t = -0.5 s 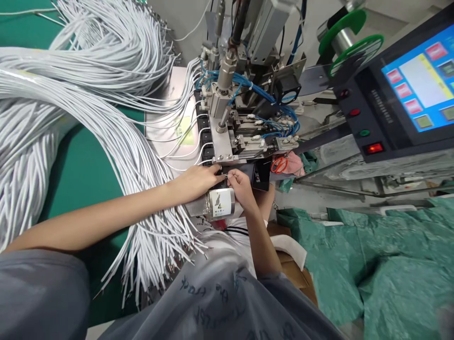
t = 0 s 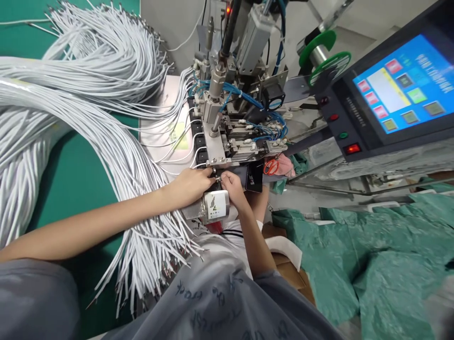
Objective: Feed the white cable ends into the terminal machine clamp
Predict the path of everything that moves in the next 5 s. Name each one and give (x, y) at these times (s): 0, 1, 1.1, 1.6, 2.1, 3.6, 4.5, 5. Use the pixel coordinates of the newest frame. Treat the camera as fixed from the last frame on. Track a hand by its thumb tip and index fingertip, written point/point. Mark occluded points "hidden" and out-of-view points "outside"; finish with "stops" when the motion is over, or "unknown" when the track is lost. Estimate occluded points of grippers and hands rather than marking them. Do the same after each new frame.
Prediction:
white cable: (217, 178) (200, 165) stops
white cable: hidden (186, 216) (203, 209) (221, 183) (219, 182) (217, 183) (218, 180) (218, 177)
left hand: (201, 184)/(209, 184) (209, 180)/(202, 185) (221, 190)/(213, 192) (219, 183)/(222, 186) (217, 184)/(218, 187) (220, 185)/(210, 189) (219, 181)/(219, 185) (216, 179)/(212, 186)
right hand: (221, 174)/(223, 182) (192, 222)/(188, 220) (205, 210)/(203, 211) (221, 183)/(224, 183) (221, 183)/(220, 185) (222, 180)/(218, 189) (223, 176)/(219, 185) (223, 176)/(220, 172)

